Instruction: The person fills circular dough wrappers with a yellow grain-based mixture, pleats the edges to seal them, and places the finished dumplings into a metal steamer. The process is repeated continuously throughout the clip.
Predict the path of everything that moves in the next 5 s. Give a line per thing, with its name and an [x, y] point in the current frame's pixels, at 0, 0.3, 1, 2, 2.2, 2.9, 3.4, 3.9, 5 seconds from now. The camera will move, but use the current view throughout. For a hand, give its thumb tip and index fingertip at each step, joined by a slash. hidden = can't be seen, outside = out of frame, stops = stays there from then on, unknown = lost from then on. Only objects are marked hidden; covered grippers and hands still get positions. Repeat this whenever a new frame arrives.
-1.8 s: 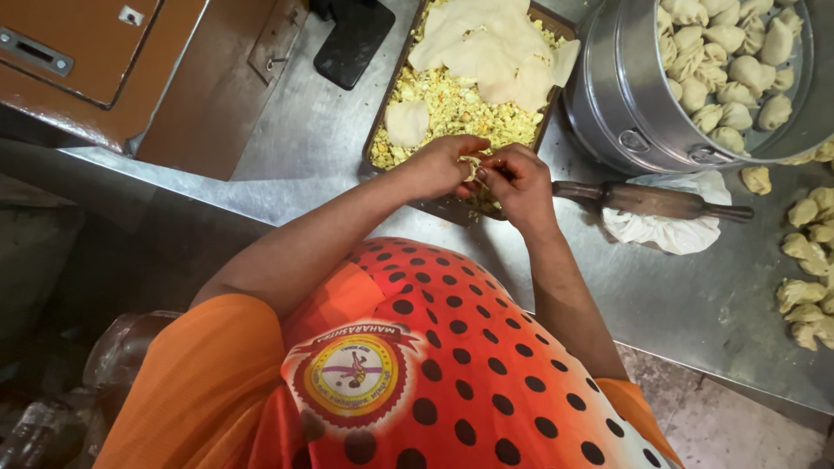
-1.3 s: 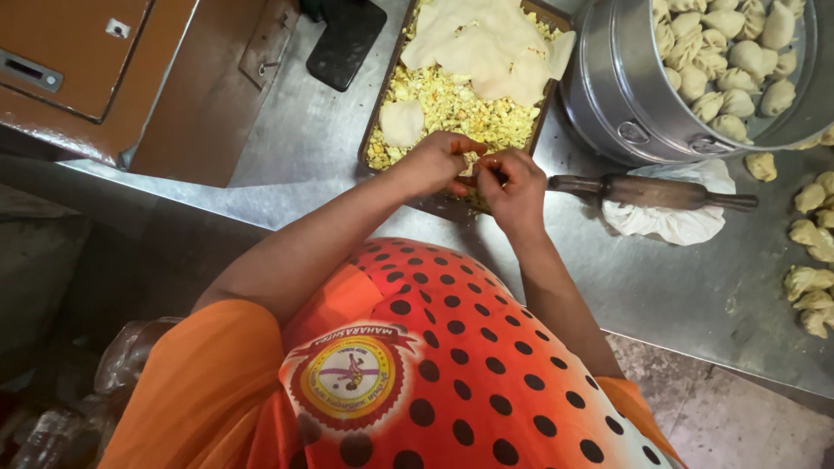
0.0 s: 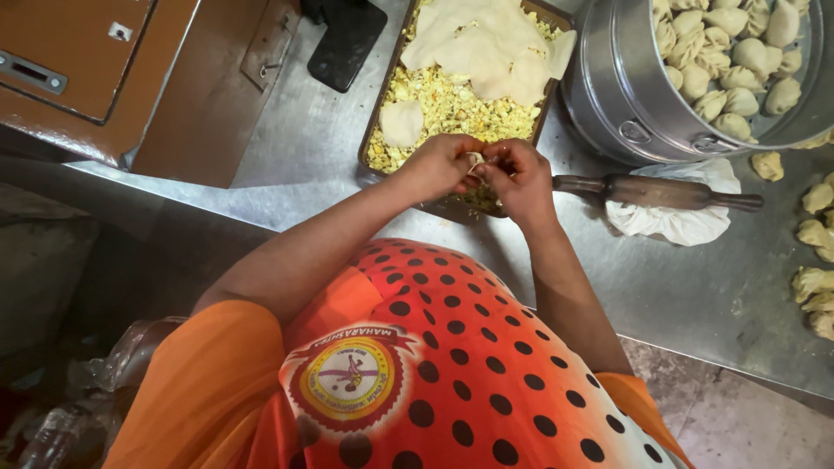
pleated dumpling: [474, 163] [479, 154] [481, 153] [484, 169] [486, 169] [484, 177] [496, 190] [496, 191] outside
left hand: [467, 159]/[488, 152] [470, 146]/[487, 132] [473, 157]/[489, 138] [485, 169]/[493, 166] [479, 170]/[487, 169] [475, 162]/[481, 173] [483, 176]/[491, 177] [478, 171]/[487, 178] [479, 187]/[480, 175]
right hand: [486, 166]/[490, 157] [495, 157]/[499, 151] [486, 162]/[492, 156] [489, 168]/[490, 165] [491, 161]/[490, 163] [477, 192]/[499, 161] [494, 197]/[496, 172] [490, 203]/[502, 180] outside

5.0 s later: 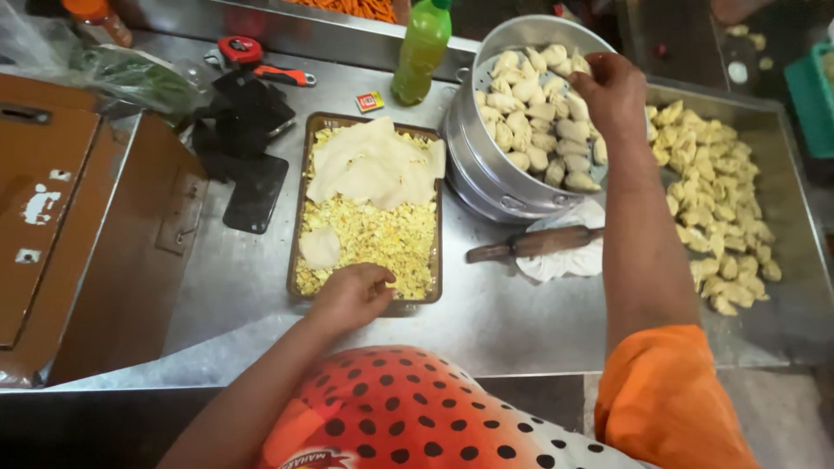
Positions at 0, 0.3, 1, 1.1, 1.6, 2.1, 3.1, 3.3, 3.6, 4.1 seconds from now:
pleated dumpling: [580, 65] [536, 67] stops
round dough wrapper / dumpling: [319, 248] [319, 248] [319, 248] [316, 251] [335, 248] [371, 251] [286, 252] [296, 255] [307, 253] [318, 250]
left hand: [392, 294]/[391, 282] [389, 296]/[389, 284] [361, 312]/[359, 293] [349, 311]/[347, 295] [347, 277]/[354, 274] [359, 248]/[372, 242] [277, 257]/[285, 237] [289, 258]/[296, 240] [301, 258]/[308, 239] [313, 252]/[321, 231]
right hand: [575, 78]/[592, 62] [594, 60]/[604, 50] [346, 239]/[345, 225] [330, 237]/[332, 224] [355, 247]/[358, 238] [387, 285]/[386, 276] [363, 282]/[349, 271] [369, 285]/[356, 276] [356, 281]/[352, 263] [355, 275]/[355, 267]

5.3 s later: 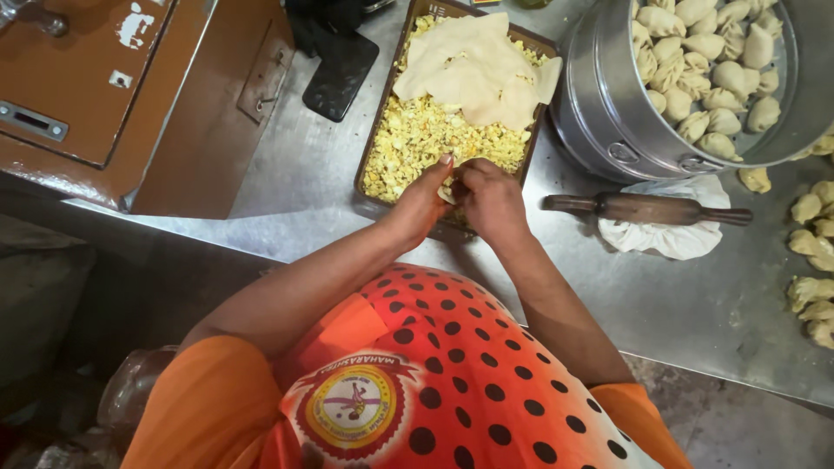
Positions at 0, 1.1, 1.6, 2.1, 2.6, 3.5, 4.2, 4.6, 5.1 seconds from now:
left hand: [443, 157]/[465, 163] [456, 169]/[461, 167] [462, 173]/[462, 174] [466, 185]/[469, 179] [462, 177]/[471, 178] [464, 183]/[473, 179] [459, 185]/[471, 172] [455, 189]/[473, 176] [462, 186]/[474, 183]
right hand: [463, 185]/[455, 175] [476, 198]/[483, 176] [478, 196]/[482, 186] [479, 202]/[484, 195] [483, 189]/[485, 184] [478, 201]/[478, 193] [472, 196]/[474, 187] [471, 199]/[468, 191] [471, 198]/[475, 188]

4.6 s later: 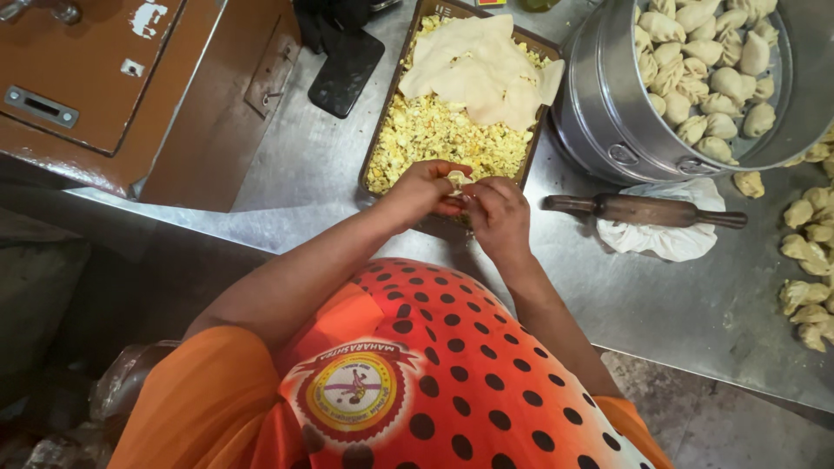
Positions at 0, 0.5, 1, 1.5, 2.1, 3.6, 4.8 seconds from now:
round dough wrapper / dumpling: [459, 182] [457, 188] [457, 187] [453, 185] [468, 185] [468, 195] [473, 202]
right hand: [468, 195]/[466, 187] [469, 195]/[473, 184] [466, 187]/[473, 183] [464, 196]/[463, 187] [477, 183]/[482, 174] [467, 204]/[470, 181] [470, 219]/[488, 187]

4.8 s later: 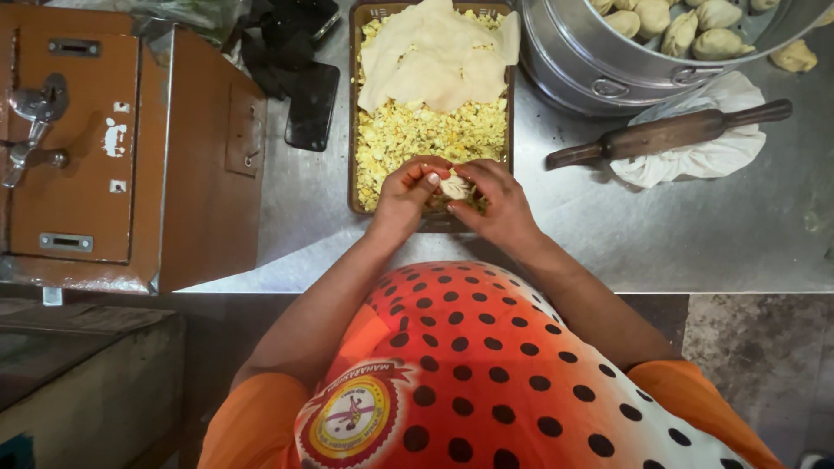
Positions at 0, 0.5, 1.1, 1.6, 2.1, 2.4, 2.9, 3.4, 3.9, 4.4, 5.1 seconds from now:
round dough wrapper / dumpling: [455, 185] [549, 83] hidden hidden hidden hidden hidden hidden hidden hidden hidden
round dough wrapper: hidden hidden hidden [439, 77] [441, 82] [439, 82] [461, 148] [451, 173] [446, 170] [442, 176] [456, 182]
round dough wrapper: hidden hidden hidden [444, 35] [436, 45] [435, 52] [447, 101] [456, 134] [462, 146] [482, 141] [484, 145]
left hand: [438, 175]/[445, 167] [434, 182]/[438, 173] [437, 191]/[440, 182] [435, 195]/[435, 186] [427, 189]/[429, 182] [426, 189]/[428, 183] [428, 170]/[448, 170] [454, 185]/[443, 168] [434, 179]/[435, 173] [427, 178]/[430, 165] [441, 184]/[448, 174]
right hand: [454, 204]/[459, 168] [540, 106]/[563, 69] outside [446, 63]/[436, 47] [435, 58]/[429, 50] [440, 60]/[438, 54] [465, 131]/[461, 125] [465, 159]/[459, 153] [474, 139]/[478, 124] [503, 126]/[512, 123] [501, 123]/[500, 114]

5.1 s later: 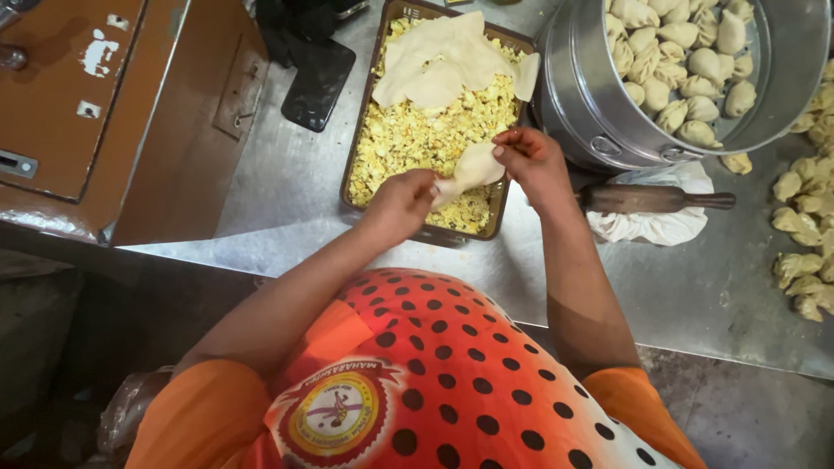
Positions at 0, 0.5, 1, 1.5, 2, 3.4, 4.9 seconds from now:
round dough wrapper: [446, 191] [449, 187] [459, 164] [435, 182] [429, 185] [354, 187] [366, 183]
round dough wrapper: [480, 164] [487, 164] [493, 144] [501, 147] [497, 98] [484, 112] [484, 112]
left hand: [432, 190]/[441, 182] [439, 172]/[436, 153] [462, 178]/[463, 159] [431, 164]/[435, 164] [424, 165]/[430, 166] [349, 180]/[356, 172] [339, 171]/[356, 162]
right hand: [497, 149]/[498, 140] [492, 160]/[504, 121] [498, 141]/[515, 98] [508, 143]/[521, 101] [518, 86]/[527, 64] [425, 157]/[409, 134] [436, 185]/[431, 173]

